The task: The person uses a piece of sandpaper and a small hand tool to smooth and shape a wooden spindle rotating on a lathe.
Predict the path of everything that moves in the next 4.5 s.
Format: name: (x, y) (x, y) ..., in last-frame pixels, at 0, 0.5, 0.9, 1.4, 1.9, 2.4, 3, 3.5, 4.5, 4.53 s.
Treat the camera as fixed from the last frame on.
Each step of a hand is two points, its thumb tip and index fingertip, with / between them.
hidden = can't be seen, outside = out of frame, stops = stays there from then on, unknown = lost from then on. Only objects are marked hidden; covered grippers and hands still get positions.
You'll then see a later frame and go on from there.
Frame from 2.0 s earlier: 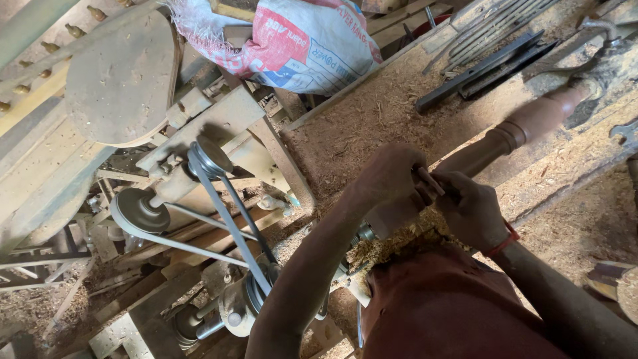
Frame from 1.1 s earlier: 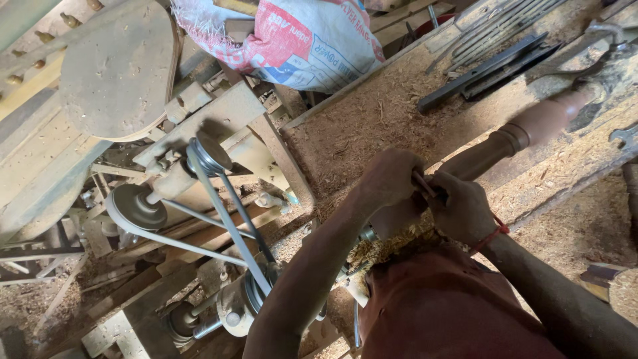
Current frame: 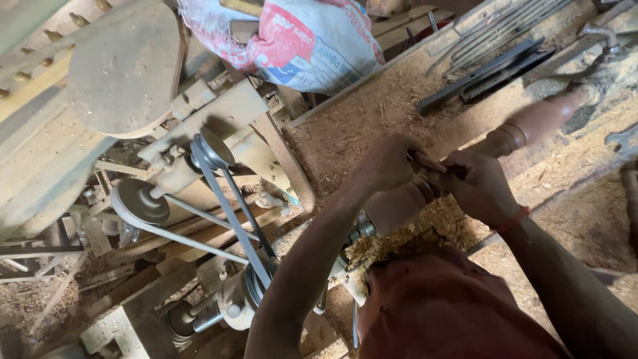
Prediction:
folded reddish sandpaper: (431, 164) (470, 176) (484, 195) (491, 184) (430, 179) (426, 189) (424, 189) (422, 189) (425, 181) (425, 178)
left hand: (421, 167)/(423, 166) (409, 173)/(417, 173) (414, 184)/(408, 193) (421, 176)/(421, 180) (426, 180)/(437, 164) (418, 193)/(429, 182) (417, 195)/(433, 181) (412, 197)/(419, 182) (418, 176)/(413, 176) (418, 172)/(415, 173)
right hand: (440, 176)/(439, 175) (472, 187)/(474, 182) (490, 205)/(487, 201) (496, 196)/(496, 183) (446, 199)/(441, 181) (446, 201)/(434, 176) (440, 205)/(431, 174) (441, 207)/(426, 176) (452, 191)/(420, 172) (450, 190)/(425, 174)

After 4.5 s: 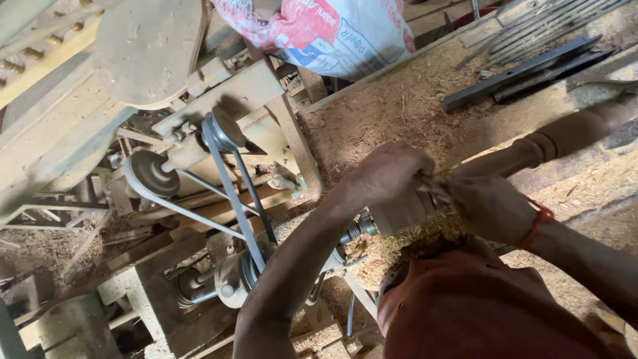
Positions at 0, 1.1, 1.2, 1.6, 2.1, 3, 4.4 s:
left hand: (424, 181)/(421, 182) (425, 187)/(437, 170) (427, 186)/(437, 171) (430, 180)/(435, 170) (426, 180)/(435, 168) (415, 192)/(425, 179) (411, 193)/(429, 178)
right hand: (457, 203)/(432, 183) (432, 190)/(437, 179) (431, 188)/(438, 182) (432, 185)/(440, 184) (432, 184)/(437, 175) (438, 210)/(437, 186) (433, 212)/(424, 183)

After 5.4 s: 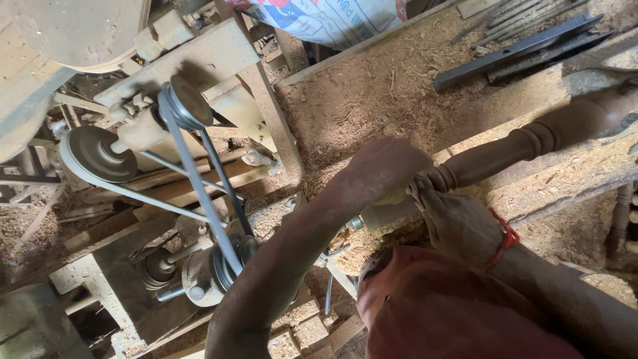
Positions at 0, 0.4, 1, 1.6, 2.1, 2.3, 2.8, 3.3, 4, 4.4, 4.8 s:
folded reddish sandpaper: (415, 191) (417, 192) (427, 184) (443, 190) (439, 187) (433, 190) (427, 191) stops
left hand: (407, 186)/(421, 179) (403, 183)/(417, 176) (424, 176)/(418, 175) (439, 177)/(445, 150) (420, 180)/(421, 187) (423, 185)/(419, 180) (414, 184)/(418, 175) stops
right hand: (427, 208)/(417, 182) (428, 209)/(417, 187) (434, 203)/(426, 188) (451, 214)/(460, 170) (438, 203)/(443, 183) (427, 202)/(434, 188) (417, 205)/(433, 179) (415, 203)/(428, 180) (414, 203)/(426, 180) (415, 201)/(426, 172) (417, 201)/(423, 174)

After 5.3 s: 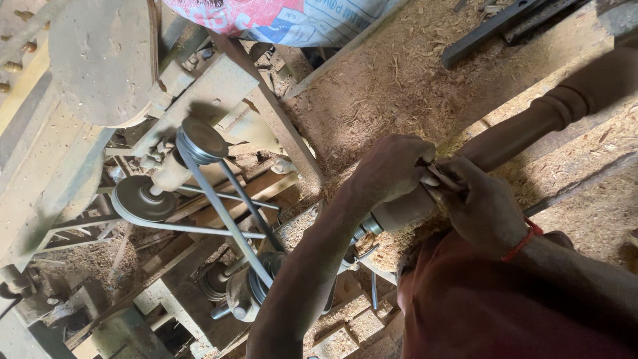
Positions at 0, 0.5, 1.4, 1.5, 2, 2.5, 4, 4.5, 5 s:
folded reddish sandpaper: (444, 179) (444, 181) (442, 182) (442, 182) (440, 182) (441, 184) (473, 165) (561, 193) (578, 188)
left hand: (429, 175)/(428, 166) (426, 176)/(424, 168) (426, 177)/(422, 170) (426, 178)/(422, 170) (425, 179)/(419, 171) (425, 178)/(419, 170) (431, 155)/(436, 130) (415, 187)/(425, 181) (435, 187)/(434, 165)
right hand: (440, 191)/(440, 166) (434, 194)/(441, 167) (437, 199)/(439, 165) (437, 199)/(440, 163) (434, 200)/(440, 161) (438, 198)/(439, 165) (476, 182)/(475, 160) (568, 209)/(558, 188) (584, 205)/(579, 187)

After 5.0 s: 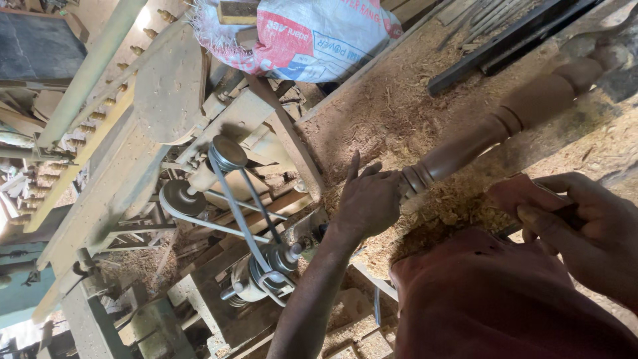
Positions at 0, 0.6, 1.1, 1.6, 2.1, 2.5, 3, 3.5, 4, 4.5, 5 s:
folded reddish sandpaper: (524, 195) (561, 188) (532, 200) (466, 179) (430, 172) (432, 175) hidden hidden hidden hidden hidden
left hand: (394, 191)/(397, 174) (415, 197)/(411, 173) (422, 196)/(410, 162) (433, 197)/(415, 157) (427, 188)/(413, 147) (426, 194)/(420, 142) (433, 196)/(420, 134) (444, 178)/(435, 125) (426, 177)/(422, 146) (423, 177)/(420, 150) (433, 168)/(435, 143)
right hand: (527, 210)/(529, 196) (563, 208)/(554, 199) (537, 214)/(523, 191) (478, 189)/(469, 171) (440, 180)/(436, 151) (438, 188)/(429, 157) (430, 190)/(427, 154) (442, 174)/(440, 139) (422, 177)/(420, 144) (423, 180)/(422, 143) (427, 176)/(432, 139)

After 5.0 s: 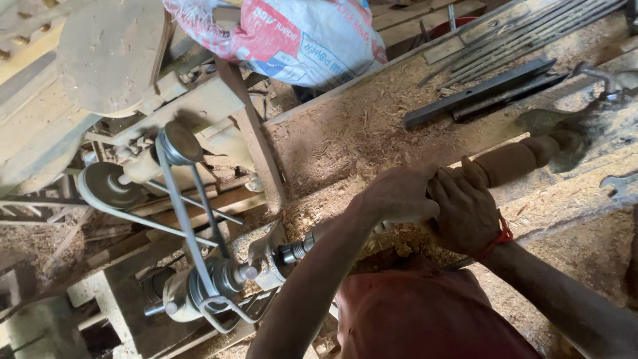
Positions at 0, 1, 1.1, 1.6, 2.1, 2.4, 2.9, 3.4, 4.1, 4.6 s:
folded reddish sandpaper: hidden hidden hidden (452, 205) (401, 244) (387, 238) (364, 240) (369, 237) (372, 231) (377, 230)
small yellowish sandpaper piece: hidden hidden hidden (390, 195) (378, 223) (366, 219) hidden hidden hidden hidden
left hand: (430, 209)/(431, 183) (428, 222)/(426, 187) (436, 212)/(431, 185) (393, 217)/(405, 180) (375, 245)/(395, 212) (367, 234)/(374, 222) (347, 254)/(364, 240) (346, 235)/(364, 235) (348, 226)/(362, 225) (357, 227)/(367, 227)
right hand: (417, 213)/(427, 178) (413, 228)/(427, 182) (415, 235)/(429, 183) (468, 217)/(451, 200) (407, 256)/(400, 236) (381, 254)/(385, 241) (370, 257)/(369, 234) (381, 259)/(371, 228) (389, 259)/(375, 223) (390, 245)/(382, 224)

